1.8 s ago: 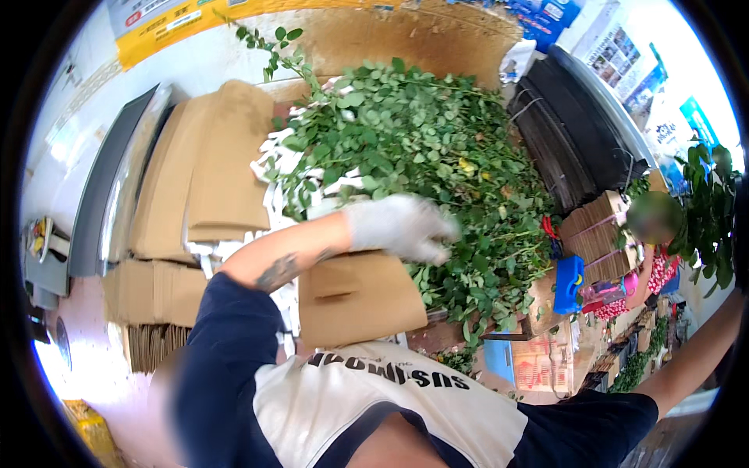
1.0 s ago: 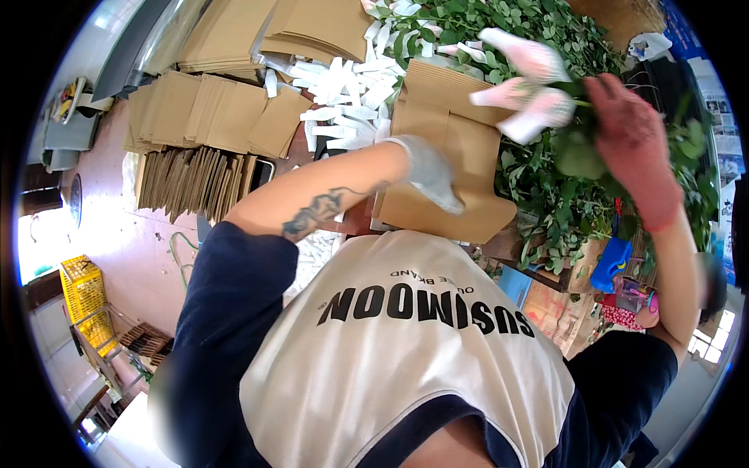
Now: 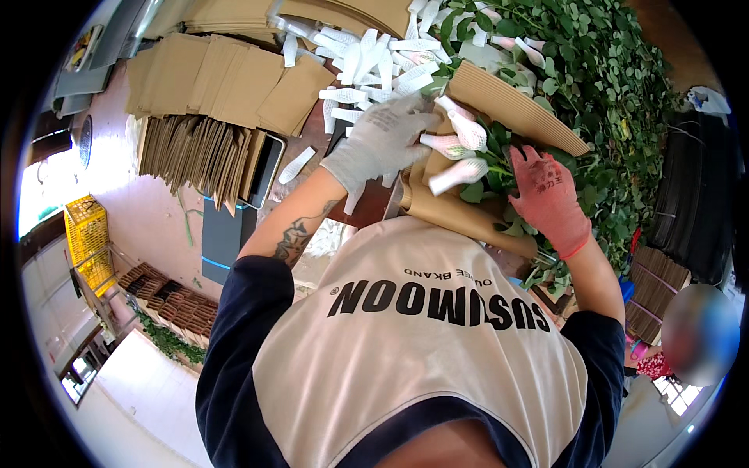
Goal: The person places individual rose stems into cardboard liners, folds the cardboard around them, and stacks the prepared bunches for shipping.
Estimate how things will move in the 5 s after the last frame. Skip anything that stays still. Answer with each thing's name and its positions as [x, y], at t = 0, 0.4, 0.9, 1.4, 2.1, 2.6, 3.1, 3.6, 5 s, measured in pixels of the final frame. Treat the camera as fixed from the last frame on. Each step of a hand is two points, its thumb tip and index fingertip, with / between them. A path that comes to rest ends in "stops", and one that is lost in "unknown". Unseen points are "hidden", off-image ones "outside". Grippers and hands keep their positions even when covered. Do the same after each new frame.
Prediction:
pink rose stem: [465, 149] [458, 150] [458, 150] [458, 150] [442, 167] [453, 159] [451, 166] [450, 168] [467, 185]
pink rose stem: [477, 138] [474, 141] [474, 141] [474, 141] [474, 141] [474, 141] [474, 141] [474, 141] [473, 158]
pink rose stem: [479, 170] [481, 186] [476, 167] [475, 168] [459, 189] [467, 185] [466, 190] [520, 170] hidden
white mesh bud sleeve: [446, 144] [442, 146] [442, 146] [442, 146] [434, 162] [444, 156] [442, 163] [441, 163] hidden
left hand: [422, 146]/[433, 120] [421, 159]/[432, 126] [417, 176]/[437, 126] [411, 158]/[426, 118] [429, 172]/[441, 153] [433, 157]/[441, 142] [423, 163]/[443, 147] [426, 159]/[444, 148] [445, 182]/[462, 163]
right hand: [516, 188]/[516, 149] [512, 211]/[512, 185] [485, 205]/[482, 176] [486, 210]/[482, 179] [486, 198]/[479, 179] [481, 201]/[476, 172] [482, 201]/[477, 176] [531, 184]/[529, 163] unknown

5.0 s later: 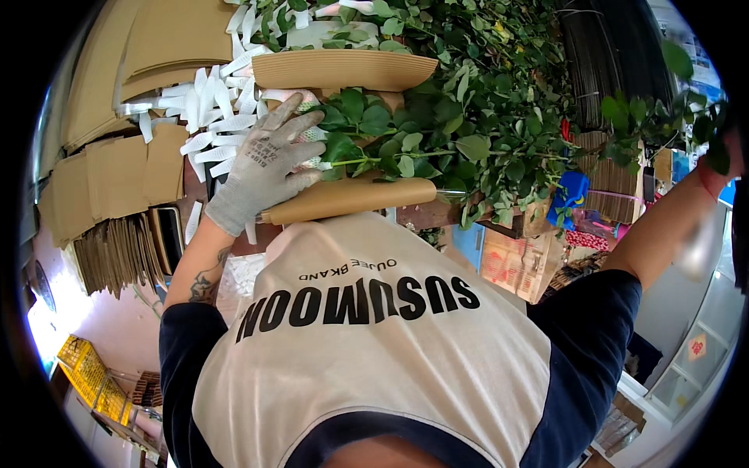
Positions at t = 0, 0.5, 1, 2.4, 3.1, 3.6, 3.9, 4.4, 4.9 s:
corrugated cardboard liner: [345, 84] [345, 84] [345, 84] [345, 84] [345, 84] [345, 84] [345, 84] [345, 84] [327, 102]
pink rose stem: [334, 165] [326, 171] [326, 171] [326, 171] [326, 171] [326, 171] [320, 171] [316, 168] [314, 168]
pink rose stem: [323, 137] [319, 144] [316, 148] [313, 149] [313, 149] [313, 149] [308, 146] stops
pink rose stem: [311, 101] [311, 101] [310, 102] [312, 124] [314, 120] [318, 120] [319, 109] stops
white mesh bud sleeve: [290, 97] [290, 97] [291, 100] [295, 130] [304, 122] [311, 121] [300, 108] stops
left hand: [312, 174]/[319, 147] [296, 161]/[302, 135] [292, 160]/[302, 142] [296, 156]/[291, 121] [297, 131]/[298, 111] [300, 129]/[300, 115] [294, 161]/[298, 139] [279, 144]/[281, 131] [268, 221]/[285, 169]

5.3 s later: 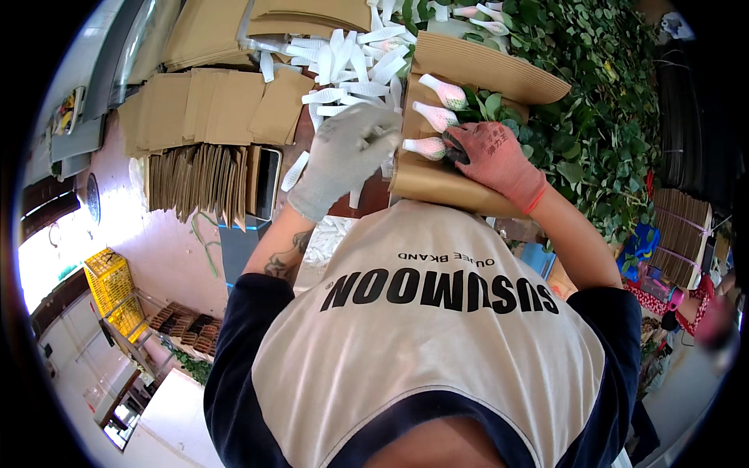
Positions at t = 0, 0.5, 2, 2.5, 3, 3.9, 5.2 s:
pink rose stem: [449, 121] [449, 121] [449, 121] [449, 121] [449, 121] [449, 138] hidden
pink rose stem: [459, 99] [459, 99] [459, 99] [459, 99] [459, 99] [459, 99] [446, 119]
white mesh bud sleeve: [435, 116] [435, 116] [435, 116] [435, 116] [435, 116] [435, 139] hidden
white mesh bud sleeve: [445, 91] [445, 91] [445, 91] [445, 91] [445, 91] [445, 91] [427, 114]
left hand: [397, 140]/[397, 121] [399, 154]/[398, 145] [414, 138]/[406, 130] [419, 142]/[409, 132] [432, 195]/[433, 166] [408, 140]/[403, 133] [439, 186]/[430, 159]
right hand: [459, 160]/[451, 132] [460, 169]/[448, 138] [458, 171]/[444, 143] [460, 169]/[447, 144] [460, 163]/[447, 136] [470, 154]/[460, 124] [465, 134]/[453, 104]

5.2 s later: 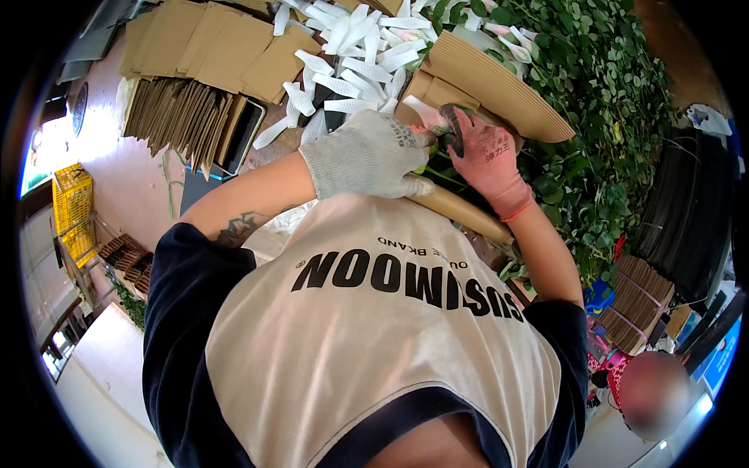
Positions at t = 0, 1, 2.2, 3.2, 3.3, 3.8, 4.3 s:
pink rose stem: hidden hidden [524, 55] [462, 111] [463, 114] [711, 242] [483, 113]
white mesh bud sleeve: hidden hidden [511, 39] [437, 97] [439, 100] [728, 212] [459, 105]
left hand: [413, 187]/[412, 159] [400, 112]/[404, 103] [422, 181]/[430, 136] [442, 179]/[436, 138] [441, 179]/[435, 140] [431, 172]/[433, 133] [444, 177]/[437, 136]
right hand: [454, 145]/[453, 112] [453, 154]/[457, 118] [526, 64]/[525, 58] [470, 140]/[477, 109] [470, 140]/[476, 108] [714, 239]/[726, 228] [502, 138]/[503, 106]

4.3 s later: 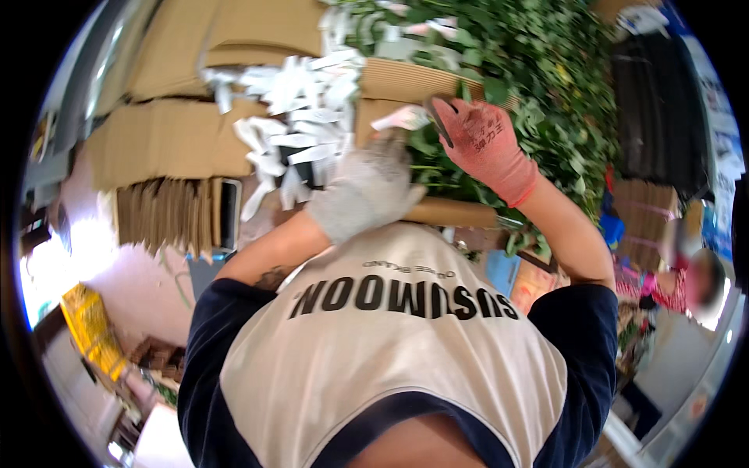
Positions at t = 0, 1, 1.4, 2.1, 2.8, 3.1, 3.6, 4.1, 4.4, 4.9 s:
pink rose stem: [424, 117] [397, 125] [396, 123] [397, 121] [397, 124] [385, 122] stops
pink rose stem: hidden hidden hidden hidden hidden [449, 22] [448, 43] [466, 33] [458, 34] [445, 38]
white mesh bud sleeve: [401, 118] [383, 123] hidden hidden hidden hidden hidden hidden hidden hidden
left hand: [416, 186]/[396, 152] [359, 130]/[364, 119] [301, 116]/[300, 104] [370, 128]/[373, 111] [362, 144]/[361, 128] [402, 168]/[394, 137] [396, 177]/[392, 140] [402, 178]/[395, 140] stops
right hand: [451, 130]/[439, 102] [417, 142]/[404, 120] [418, 139]/[407, 116] [422, 142]/[414, 116] [424, 149]/[414, 124] [427, 147]/[414, 122] [465, 54]/[460, 45] [474, 32]/[463, 17] [358, 13]/[352, 5] unknown

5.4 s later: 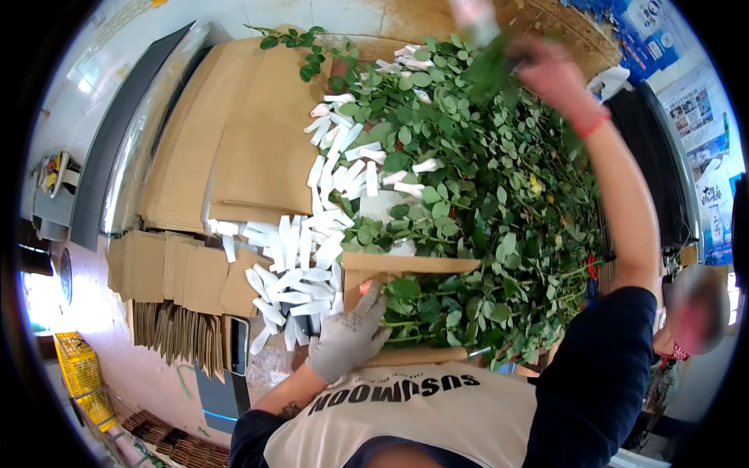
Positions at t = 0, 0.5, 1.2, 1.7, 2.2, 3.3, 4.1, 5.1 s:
pink rose stem: hidden [451, 110] outside outside [443, 273] [395, 264] [386, 265] [378, 265]
white mesh bud sleeve: hidden hidden hidden hidden [341, 290] [373, 264] [370, 266] hidden
left hand: [385, 333]/[381, 299] [388, 338]/[385, 304] [389, 327]/[384, 296] [389, 324]/[386, 295] [387, 322]/[380, 296] [388, 322]/[383, 296] [346, 274]/[345, 267] [385, 324]/[380, 298]
right hand: [530, 62]/[516, 45] [458, 115]/[457, 112] unknown

